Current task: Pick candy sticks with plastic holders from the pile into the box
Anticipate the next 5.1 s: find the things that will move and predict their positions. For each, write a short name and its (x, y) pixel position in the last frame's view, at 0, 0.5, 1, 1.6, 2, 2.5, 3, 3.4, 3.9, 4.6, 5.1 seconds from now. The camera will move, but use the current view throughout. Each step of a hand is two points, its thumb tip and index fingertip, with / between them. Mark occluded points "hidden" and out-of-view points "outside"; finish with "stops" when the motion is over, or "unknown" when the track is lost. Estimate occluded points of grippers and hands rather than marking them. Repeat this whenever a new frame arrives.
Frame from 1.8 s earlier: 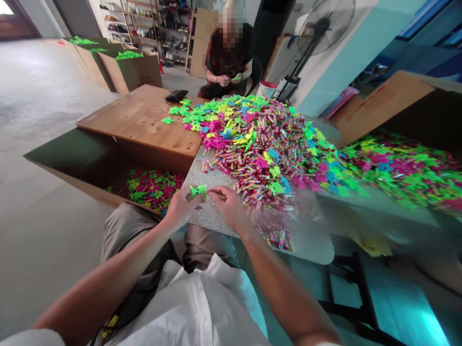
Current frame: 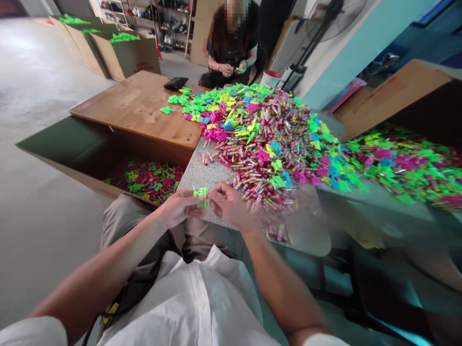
green plastic holder: (201, 196) (187, 186) hidden hidden hidden hidden hidden hidden hidden hidden hidden
green plastic holder: (277, 182) (277, 182) (275, 180) (208, 189) (193, 190) (192, 186) (194, 190) (195, 191) (197, 194) (199, 197) (203, 200)
pink wrapped candy stick: (209, 196) (198, 190) hidden hidden hidden hidden hidden hidden hidden hidden hidden
pink wrapped candy stick: hidden hidden hidden hidden hidden (206, 186) (207, 187) (207, 190) (208, 192) (209, 197) (214, 198)
left hand: (204, 198)/(203, 198) (193, 190)/(190, 190) (177, 179)/(176, 176) (210, 191)/(209, 191) (198, 192)/(192, 192) (197, 187)/(195, 186) (197, 188)/(196, 189) (196, 189)/(196, 191) (198, 191)/(197, 193) (204, 197)/(204, 201) (206, 199)/(205, 200)
right hand: (210, 192)/(211, 198) (220, 185)/(219, 189) (277, 180)/(280, 181) (218, 187)/(216, 188) (222, 183)/(222, 185) (213, 186)/(213, 185) (213, 191)/(212, 187) (213, 191)/(211, 189) (215, 193)/(211, 193) (218, 196)/(213, 196) (223, 198)/(218, 198)

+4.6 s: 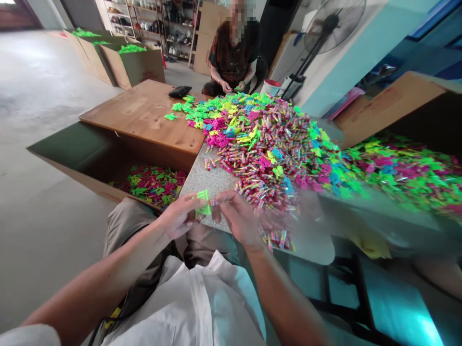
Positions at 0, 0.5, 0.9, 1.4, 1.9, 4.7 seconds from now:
yellow plastic holder: (278, 171) (278, 171) (278, 171) (278, 171) (278, 171) (286, 165)
left hand: (208, 201)/(208, 205) (210, 204)/(209, 205) (206, 205)/(204, 204) (206, 200)/(204, 202) (209, 203)/(206, 203) (285, 168)/(282, 165)
right hand: (221, 201)/(217, 201) (227, 203)/(221, 202) (224, 205)/(218, 203) (221, 201)/(217, 200) (217, 208)/(212, 202) (302, 243)/(298, 244)

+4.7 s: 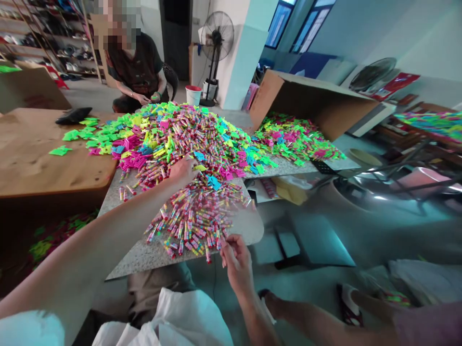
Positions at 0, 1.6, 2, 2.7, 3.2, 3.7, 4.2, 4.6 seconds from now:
yellow plastic holder: (200, 168) (76, 266) (79, 264) hidden hidden hidden hidden hidden
blue plastic holder: (212, 181) (212, 181) (212, 181) (212, 181) (207, 175) (123, 224) (102, 232) (105, 233)
pink wrapped candy stick: (224, 235) (144, 232) (144, 230) hidden hidden hidden hidden hidden
pink wrapped candy stick: hidden hidden hidden hidden hidden (159, 211) (145, 216) (123, 229)
left hand: (200, 172)/(198, 169) (139, 241)/(139, 245) (140, 242)/(141, 242) unknown
right hand: (224, 241)/(224, 242) (144, 237)/(142, 233) (145, 236)/(142, 233) (217, 183)/(222, 184) (206, 181)/(208, 184) (153, 215)/(157, 216) (140, 214)/(144, 215) (125, 228)/(129, 228)

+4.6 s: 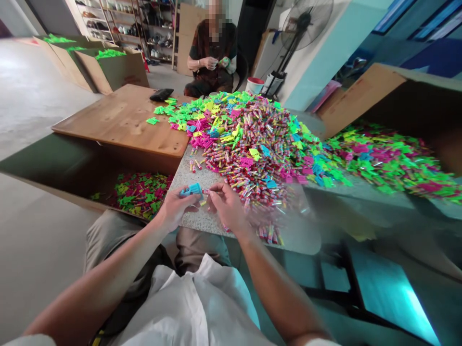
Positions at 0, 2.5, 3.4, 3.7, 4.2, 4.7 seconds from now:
blue plastic holder: (192, 190) (165, 188) hidden hidden hidden hidden
blue plastic holder: (271, 183) hidden (185, 197) (188, 195) (190, 195) (191, 197)
left hand: (201, 195)/(197, 195) (180, 187)/(178, 183) (191, 196)/(188, 196) (193, 194)/(190, 194) (200, 198)/(196, 196) (200, 200)/(197, 196)

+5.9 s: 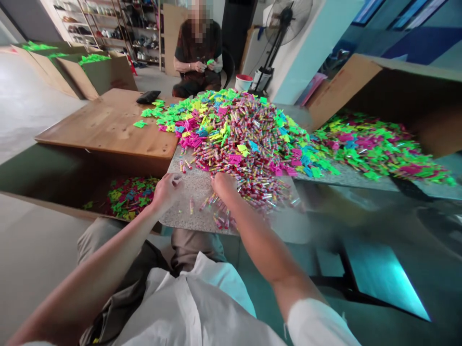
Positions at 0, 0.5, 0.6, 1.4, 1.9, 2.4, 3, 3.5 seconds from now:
yellow plastic holder: (243, 150) (243, 148) (244, 147) (197, 194) (182, 201) stops
pink wrapped candy stick: hidden (228, 208) (230, 219) (223, 192) (202, 198) (195, 206) stops
left hand: (180, 184)/(182, 179) (244, 150)/(240, 147) (249, 152)/(244, 145) (195, 195)/(192, 202) (187, 207)/(184, 205) (184, 207)/(181, 209) (185, 207)/(184, 208) (188, 207)/(186, 209)
right hand: (212, 179)/(215, 180) (223, 209)/(223, 210) (227, 219)/(226, 219) (220, 194)/(221, 194) (198, 201)/(199, 201) (198, 206)/(193, 205) (196, 205)/(192, 205) (194, 208)/(191, 204)

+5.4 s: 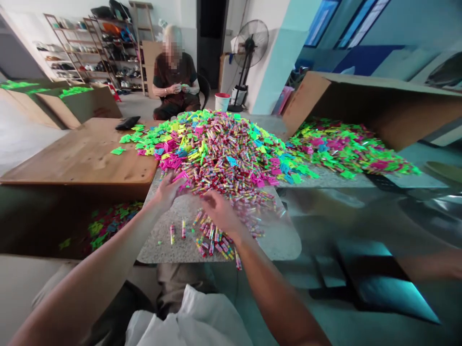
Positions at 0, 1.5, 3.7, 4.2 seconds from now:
pink plastic holder: (181, 180) (157, 227) hidden hidden
pink wrapped candy stick: hidden hidden (182, 223) (200, 251)
left hand: (189, 179)/(187, 179) (158, 229)/(162, 231) (193, 179)/(192, 177) (239, 160)/(233, 160)
right hand: (201, 201)/(199, 201) (166, 222)/(170, 219) (182, 227)/(182, 218) (196, 255)/(198, 259)

